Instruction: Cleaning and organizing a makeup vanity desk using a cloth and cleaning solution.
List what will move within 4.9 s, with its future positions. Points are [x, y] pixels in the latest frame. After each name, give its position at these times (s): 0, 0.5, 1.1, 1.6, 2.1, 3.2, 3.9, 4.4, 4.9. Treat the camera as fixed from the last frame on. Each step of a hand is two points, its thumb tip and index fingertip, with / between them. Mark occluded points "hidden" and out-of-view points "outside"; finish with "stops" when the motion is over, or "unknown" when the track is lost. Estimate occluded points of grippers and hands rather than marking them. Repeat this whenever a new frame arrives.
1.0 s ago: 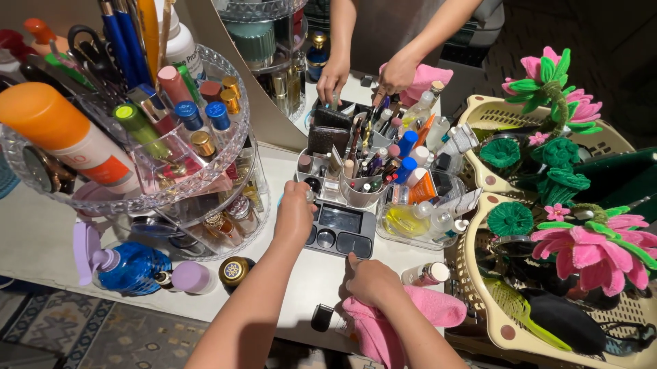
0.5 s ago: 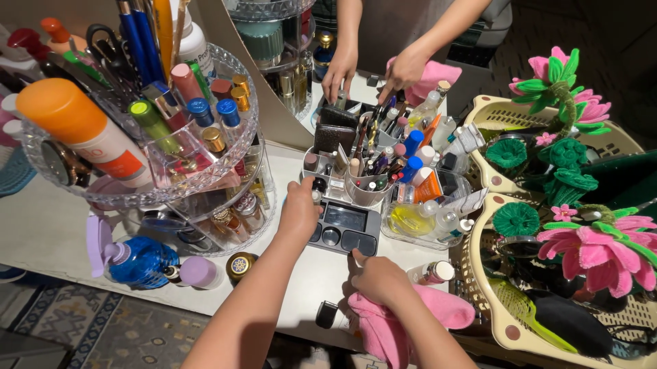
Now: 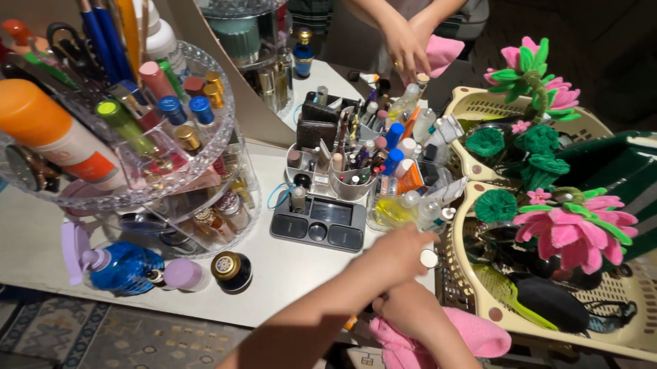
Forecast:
pink cloth: [436, 336] [445, 341] [446, 338] [437, 336] [402, 332] [382, 342] [423, 339] [427, 340] [412, 334]
brown bottle with white cap: [426, 259] [423, 246] [354, 194] [357, 197] [351, 207] stops
dark blue bottle with gold cap: [231, 271] [231, 271] [231, 271] [231, 271] hidden [297, 240] [327, 201] stops
left hand: [421, 273]/[432, 239] [411, 248]/[424, 239] [347, 199]/[357, 190] [353, 208]/[358, 190] [288, 259]/[284, 232] [288, 245]/[298, 227] [324, 197]/[335, 185] [322, 198]/[339, 184] [312, 201]/[337, 175]
right hand: [375, 301]/[379, 296] [387, 306]/[391, 307] [386, 300]/[387, 301] [377, 299]/[380, 299] [339, 303]/[341, 301] [321, 314]/[322, 306] [362, 305]/[362, 301] [368, 305]/[367, 299] [352, 304]/[352, 298]

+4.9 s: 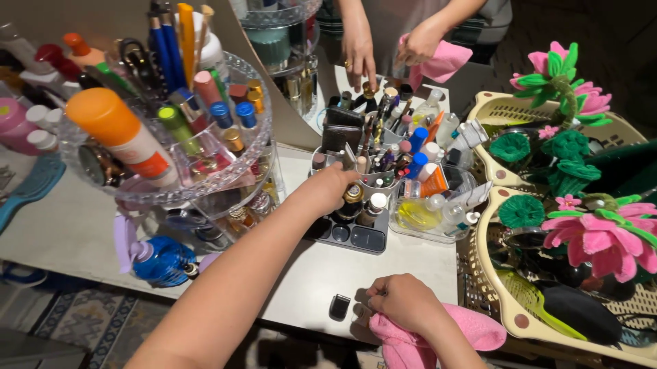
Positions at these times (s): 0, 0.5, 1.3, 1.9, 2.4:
pink cloth: [433, 334] [439, 336] [397, 326] [394, 335] [420, 342]
jar with lilac lid: [209, 263] [209, 263] hidden hidden [308, 226]
left hand: [335, 202]/[360, 177] [355, 208]/[357, 189] [252, 273]/[255, 255] [226, 272]/[233, 261] [308, 216]/[317, 211]
right hand: [374, 302]/[373, 297] [381, 301]/[380, 295] [335, 299]/[337, 290] [333, 307]/[334, 298] [360, 306]/[358, 298]

